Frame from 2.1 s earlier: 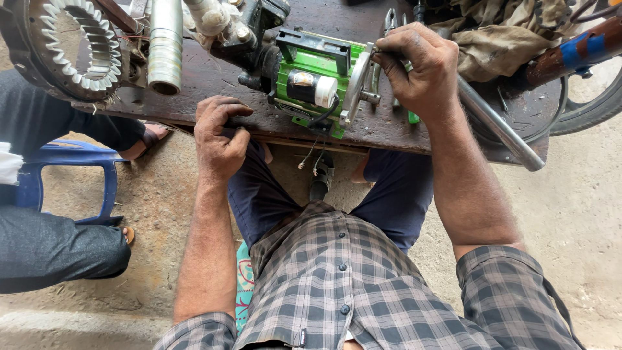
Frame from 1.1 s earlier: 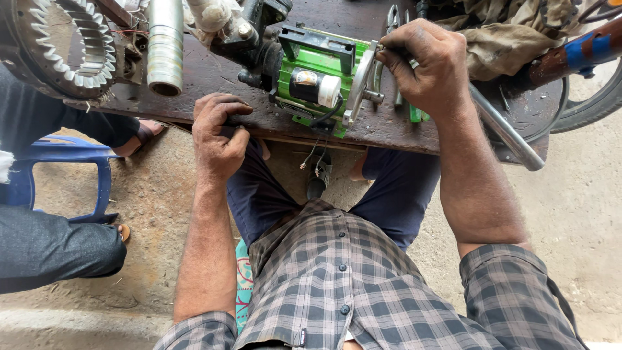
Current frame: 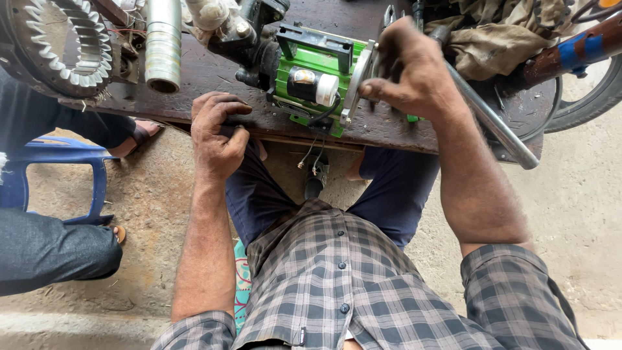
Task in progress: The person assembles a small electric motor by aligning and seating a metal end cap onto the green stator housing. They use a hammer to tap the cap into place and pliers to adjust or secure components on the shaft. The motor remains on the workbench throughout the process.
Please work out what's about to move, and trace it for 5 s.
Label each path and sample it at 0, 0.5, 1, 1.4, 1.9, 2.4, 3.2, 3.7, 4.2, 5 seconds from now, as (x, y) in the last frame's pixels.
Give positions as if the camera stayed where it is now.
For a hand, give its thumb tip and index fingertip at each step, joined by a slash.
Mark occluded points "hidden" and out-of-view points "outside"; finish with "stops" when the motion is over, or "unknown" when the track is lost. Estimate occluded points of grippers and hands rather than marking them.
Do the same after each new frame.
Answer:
green electric motor with pump head: (314, 79) (314, 79) (314, 79) (314, 79) (314, 79) (314, 79) (314, 79) (314, 79) (319, 83) (327, 90)
left hand: (238, 131)/(245, 111) (232, 113)/(228, 91) (205, 61)/(157, 34) (221, 51)/(154, 35) (226, 57)/(151, 20) (177, 32)/outside (267, 142)/(252, 128) (314, 178)/(304, 161) unknown
right hand: (363, 84)/(383, 53) (386, 50)/(401, 49) (382, 106)/(387, 107) (364, 122)/(372, 123) (366, 124)/(374, 124) (371, 126)/(378, 126) (342, 187)/(344, 171) (356, 160)/(355, 149) (354, 121)/(359, 109) (355, 118)/(359, 112)

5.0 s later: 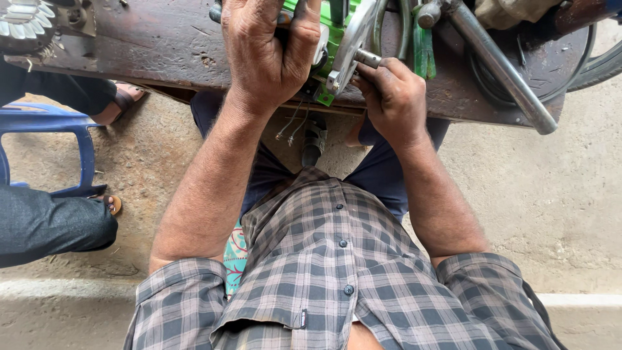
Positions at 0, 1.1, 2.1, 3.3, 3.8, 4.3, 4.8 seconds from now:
green electric motor with pump head: (321, 39) (323, 36) (323, 32) (313, 26) (300, 32) (315, 20) (309, 13)
pliers with olive handles: (392, 15) (392, 15) (392, 15) outside outside (410, 108) (392, 86)
left hand: (315, 7)/outside (316, 15)/outside outside (303, 8)/outside (267, 71)/(237, 29) (346, 81)/outside (358, 67)/outside
right hand: (353, 75)/(358, 67) (346, 88)/(363, 67) (354, 85)/(361, 62) (380, 23)/(396, 7) outside (407, 138)/(420, 119) (426, 105)/(446, 84)

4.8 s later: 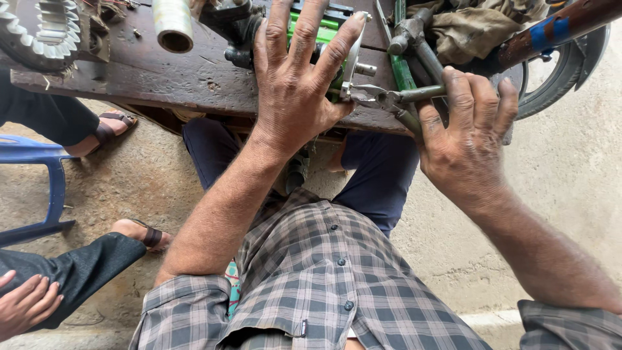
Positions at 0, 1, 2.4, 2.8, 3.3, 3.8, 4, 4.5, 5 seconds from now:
green electric motor with pump head: (313, 47) (316, 45) (317, 46) (316, 47) (326, 54) stops
pliers with olive handles: (393, 100) (395, 98) (395, 97) (404, 106) (426, 34) (431, 38) (432, 36) (423, 50) (429, 36)
small metal nut: (368, 17) (368, 17) (368, 17) (368, 17) (368, 17) (376, 31) stops
left hand: (352, 92)/(358, 27) (353, 98)/(359, 30) (356, 103)/(358, 33) (356, 95)/(360, 24) (341, 94)/(349, 11) stops
right hand: (412, 123)/(427, 105) (414, 128)/(427, 111) (410, 137)/(435, 117) (415, 149)/(421, 126) (433, 77)/(453, 54) (447, 64)/(456, 50) (450, 59)/(462, 42) (422, 99)/(430, 95) (442, 67)/(452, 55)

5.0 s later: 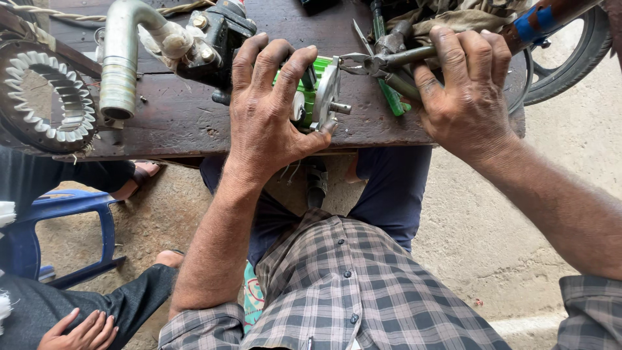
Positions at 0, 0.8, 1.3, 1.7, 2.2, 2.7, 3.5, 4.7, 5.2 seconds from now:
green electric motor with pump head: (303, 89) (304, 90) (303, 88) (304, 89) (303, 88) (300, 99) stops
pliers with olive handles: (383, 65) (379, 71) (373, 70) (385, 65) (371, 58) (375, 142) (363, 142) (362, 143) (358, 142)
small metal nut: (341, 61) (341, 61) (338, 60) (341, 61) (338, 60) (346, 74) stops
left hand: (324, 124)/(311, 53) (337, 124)/(310, 54) (319, 110)/(307, 54) (321, 107)/(309, 54) (319, 106)/(305, 57) (311, 111)/(305, 66) (318, 119)/(304, 65) stops
right hand: (420, 80)/(428, 68) (407, 93)/(417, 72) (409, 108)/(419, 101) (405, 94)/(418, 73) (406, 111)/(424, 82) (382, 167)/(395, 142) (382, 173)/(393, 153) (381, 172)/(387, 155) (383, 168)/(394, 153)

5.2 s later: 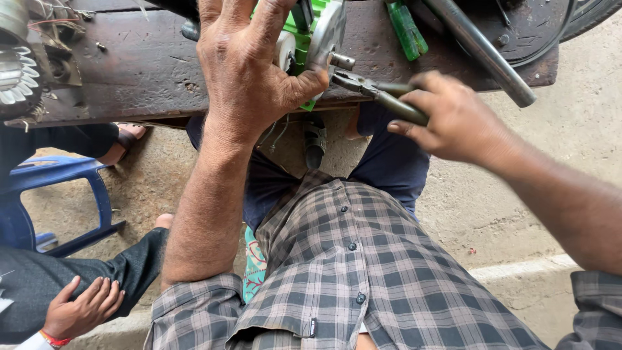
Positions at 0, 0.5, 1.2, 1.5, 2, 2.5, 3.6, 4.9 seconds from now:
pliers with olive handles: (374, 88) (381, 82) (368, 82) (378, 89) (447, 15) (442, 44) stops
ball-peen hammer with metal handle: outside outside outside outside outside (512, 23) (436, 95) (383, 139)
left hand: (318, 59)/outside (334, 57)/outside (323, 59)/outside (344, 60)/outside (326, 43)/outside (313, 15)/(273, 10) (312, 22)/(275, 11) (308, 11)/outside
right hand: (394, 123)/(407, 104) (400, 106)/(416, 87) (394, 130)/(406, 110) (391, 131)/(400, 108) (430, 7)/outside (458, 56)/(474, 8) (380, 101)/(355, 108) (350, 147)/(338, 146)

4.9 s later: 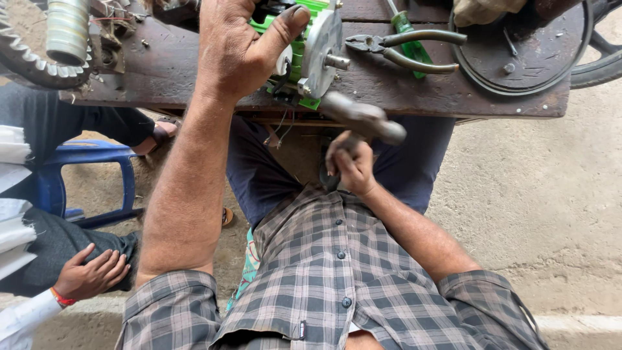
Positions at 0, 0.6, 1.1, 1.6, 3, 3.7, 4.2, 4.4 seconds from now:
green electric motor with pump head: (296, 47) (295, 44) (294, 40) (290, 42) (287, 40) stops
ball-peen hammer with metal handle: (354, 134) (360, 143) (361, 99) (389, 95) (371, 97) (355, 105) (350, 110) (382, 97)
left hand: (301, 19)/outside (303, 18)/outside (303, 17)/(281, 6) (301, 16)/(276, 11) (294, 11)/(278, 1) (295, 10)/outside (288, 8)/(271, 0) (291, 8)/(268, 4)
right hand: (345, 153)/(335, 152) (338, 157)/(334, 160) (357, 128)/(344, 131) (384, 110)/(358, 122) (370, 117)/(346, 126) (360, 133)/(336, 138) (354, 136)/(336, 143) (375, 118)/(382, 119)

